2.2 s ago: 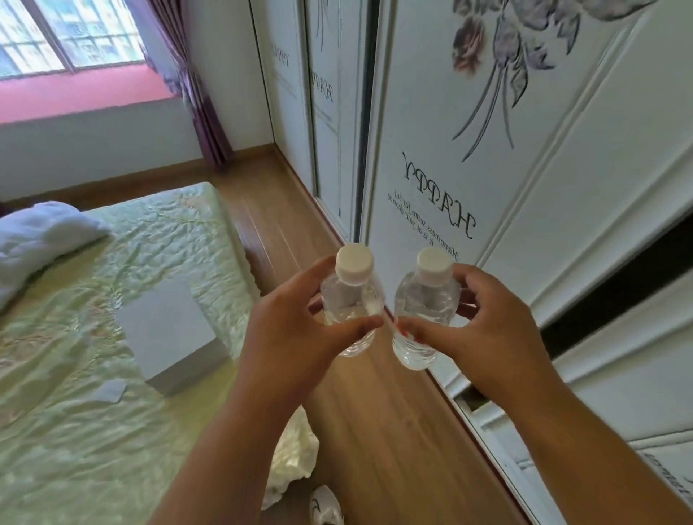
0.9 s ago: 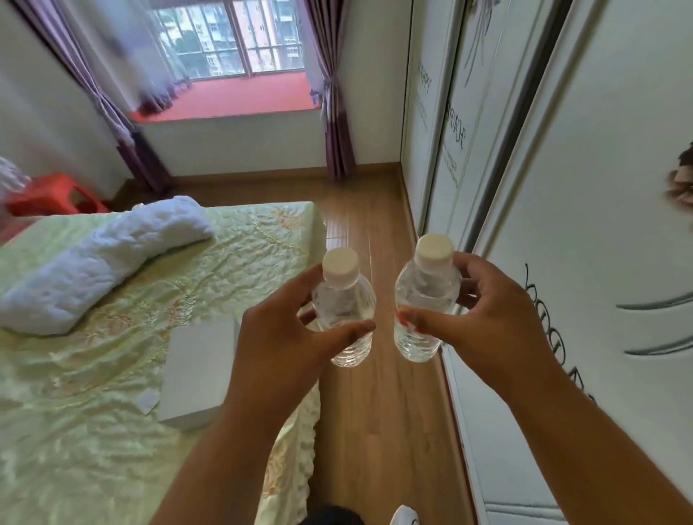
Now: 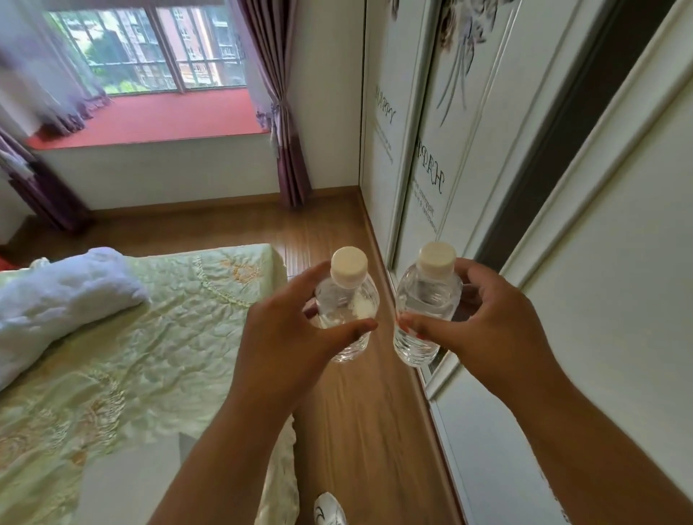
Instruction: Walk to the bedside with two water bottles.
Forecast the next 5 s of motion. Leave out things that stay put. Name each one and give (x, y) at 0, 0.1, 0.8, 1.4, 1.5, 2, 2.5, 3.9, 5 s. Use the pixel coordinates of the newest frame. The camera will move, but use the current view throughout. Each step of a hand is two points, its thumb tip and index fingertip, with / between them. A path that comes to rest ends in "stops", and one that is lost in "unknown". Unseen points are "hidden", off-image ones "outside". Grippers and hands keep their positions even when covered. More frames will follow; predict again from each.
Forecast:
clear water bottle with white cap: (348, 304) (333, 279) (304, 168) (306, 133) (302, 123) (273, 80) (267, 63) (234, 37) (160, 41)
clear water bottle with white cap: (427, 305) (408, 281) (360, 164) (346, 133) (342, 125) (310, 91) (299, 73) (256, 36) (168, 37)
left hand: (382, 333)/(346, 255) (364, 304)/(333, 232) (327, 180)/(300, 144) (324, 141)/(302, 117) (318, 131)/(300, 107) (286, 88)/(272, 65) (280, 68)/(263, 51) (244, 39)/(230, 29) (171, 42)/(146, 35)
right hand: (405, 322)/(434, 266) (387, 297)/(414, 245) (350, 171)/(363, 144) (337, 139)/(347, 118) (332, 131)/(344, 110) (301, 95)/(315, 79) (292, 75)/(300, 64) (251, 40)/(255, 29) (171, 40)/(156, 31)

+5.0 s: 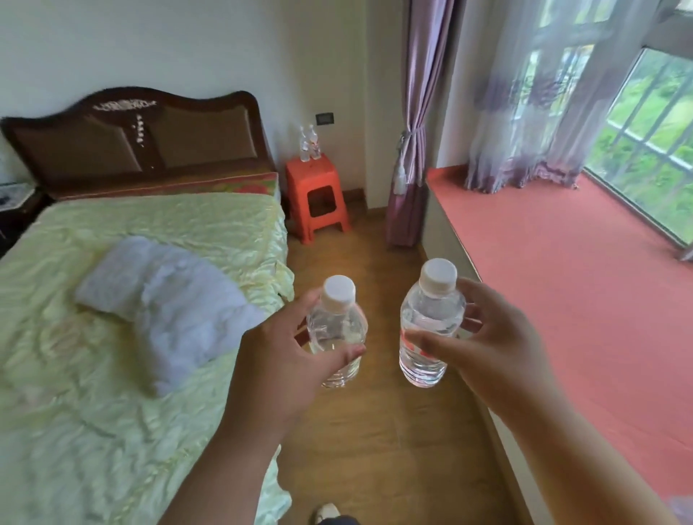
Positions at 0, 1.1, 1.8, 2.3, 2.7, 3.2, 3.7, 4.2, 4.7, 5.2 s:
clear water bottle with white cap: (338, 330) (308, 190) (311, 132) (333, 113) (328, 100) (302, 85) (290, 77) (291, 68) (281, 63) (277, 75)
clear water bottle with white cap: (431, 323) (340, 175) (344, 114) (360, 95) (350, 79) (323, 75) (311, 69) (311, 57) (298, 52) (296, 67)
left hand: (368, 356)/(335, 291) (321, 199)/(306, 166) (327, 138)/(308, 116) (346, 118)/(331, 100) (338, 103)/(328, 88) (312, 93)/(304, 73) (299, 80)/(286, 68) (300, 70)/(289, 63) (288, 65)/(279, 58) (284, 80)/(277, 67)
right hand: (407, 342)/(436, 282) (337, 200)/(356, 168) (338, 137)/(345, 111) (355, 116)/(361, 93) (347, 100)/(355, 78) (321, 92)/(327, 78) (309, 82)/(312, 71) (309, 70)/(311, 59) (297, 63)/(301, 55) (295, 78)/(300, 71)

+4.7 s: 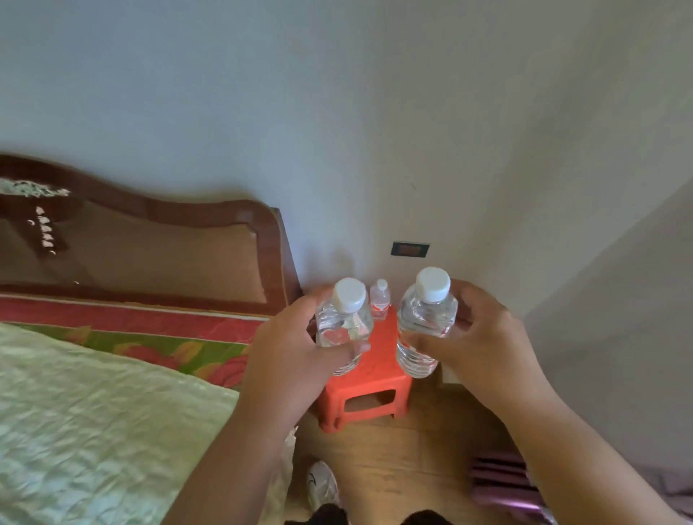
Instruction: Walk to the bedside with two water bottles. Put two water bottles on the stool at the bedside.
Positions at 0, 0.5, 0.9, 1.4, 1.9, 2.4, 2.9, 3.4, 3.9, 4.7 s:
clear water bottle with white cap: (344, 326) (324, 302) (325, 304) (331, 300) (331, 295) (336, 298) (337, 295) (338, 298) stops
clear water bottle with white cap: (426, 323) (395, 300) (394, 296) (393, 301) (387, 314) (387, 322) stops
left hand: (371, 349)/(344, 292) (343, 323)/(330, 281) (346, 322)/(321, 290) (346, 312)/(330, 290) (337, 307)/(332, 289) (339, 307)/(336, 291) (341, 306)/(342, 292) (343, 311)/(334, 289) (339, 300)/(323, 286) (444, 163)/(414, 142)
right hand: (406, 341)/(427, 289) (380, 317)/(399, 277) (382, 313)/(394, 280) (382, 317)/(390, 291) (383, 328)/(387, 304) (388, 335)/(387, 313) (381, 327)/(380, 309) (384, 329)/(382, 315) (407, 310)/(410, 297) (501, 152)/(518, 114)

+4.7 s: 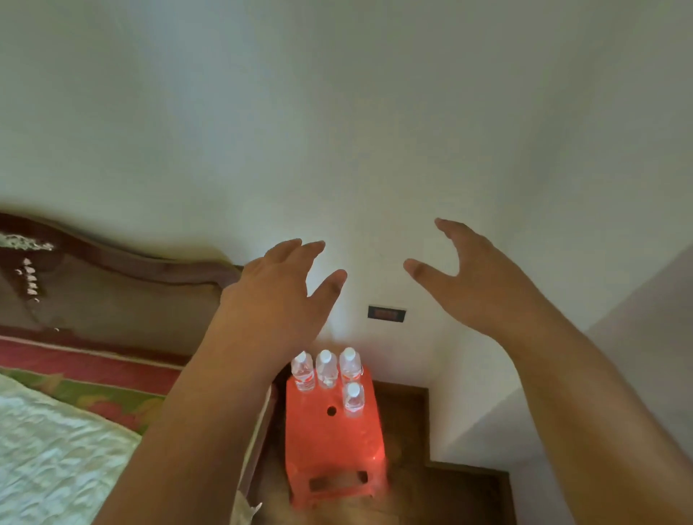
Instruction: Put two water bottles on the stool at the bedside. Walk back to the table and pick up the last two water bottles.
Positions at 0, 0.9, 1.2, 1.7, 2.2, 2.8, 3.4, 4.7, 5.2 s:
left hand: (342, 269)/(326, 239) (500, 294)/(514, 252) outside unknown
right hand: (409, 257)/(438, 212) (606, 340)/outside unknown

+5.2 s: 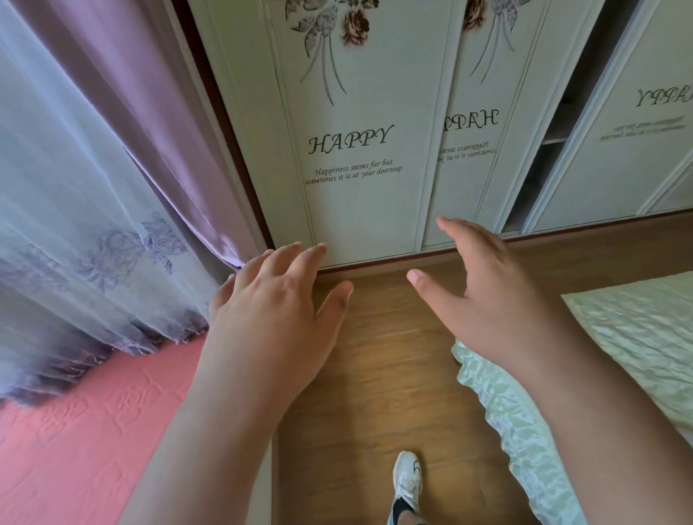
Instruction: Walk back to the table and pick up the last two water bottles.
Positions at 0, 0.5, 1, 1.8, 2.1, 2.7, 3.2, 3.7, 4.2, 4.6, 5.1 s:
left hand: (349, 280)/(325, 238) (369, 166)/(347, 149) (390, 122)/(378, 107) (384, 80)/(385, 73) (404, 67)/(405, 62) (473, 43)/(477, 40) (527, 38)/(537, 35) (553, 46)/(564, 44) (631, 34)/(640, 31) (671, 38)/(681, 35) outside
right hand: (416, 267)/(442, 212) (410, 162)/(426, 129) (426, 128)/(444, 103) (411, 88)/(437, 72) (426, 78)/(452, 63) (489, 51)/(519, 39) (536, 45)/(572, 37) (562, 53)/(596, 51) (644, 43)/(684, 37) (689, 44)/outside outside

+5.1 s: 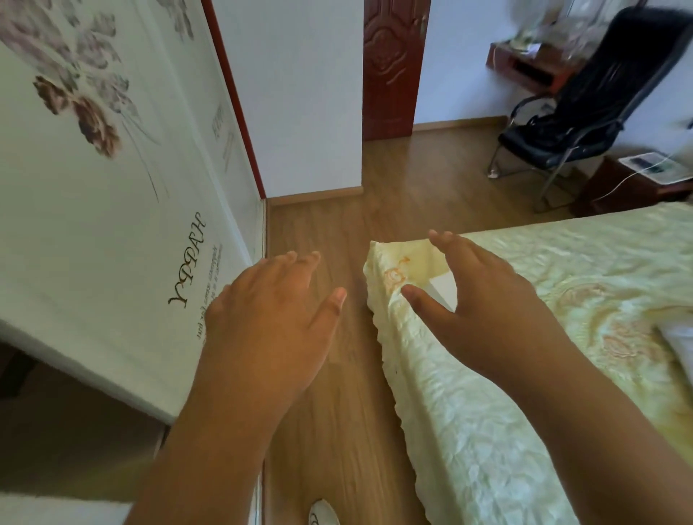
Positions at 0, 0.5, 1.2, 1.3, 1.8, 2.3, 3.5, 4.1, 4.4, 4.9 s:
left hand: (343, 284)/(317, 242) (288, 188)/(276, 165) (300, 114)/(284, 105) (300, 109)/(284, 100) (302, 87)/(292, 80) (283, 74)/(278, 71) (334, 39)/(331, 36) (349, 27)/(351, 24) (366, 26)/(368, 25) (405, 13)/(407, 11)
right hand: (401, 284)/(428, 227) (332, 191)/(358, 159) (329, 107)/(339, 90) (328, 104)/(338, 88) (323, 85)/(336, 72) (298, 77)/(312, 66) (341, 41)/(353, 34) (356, 29)/(371, 21) (373, 30)/(387, 23) (412, 15)/(425, 8)

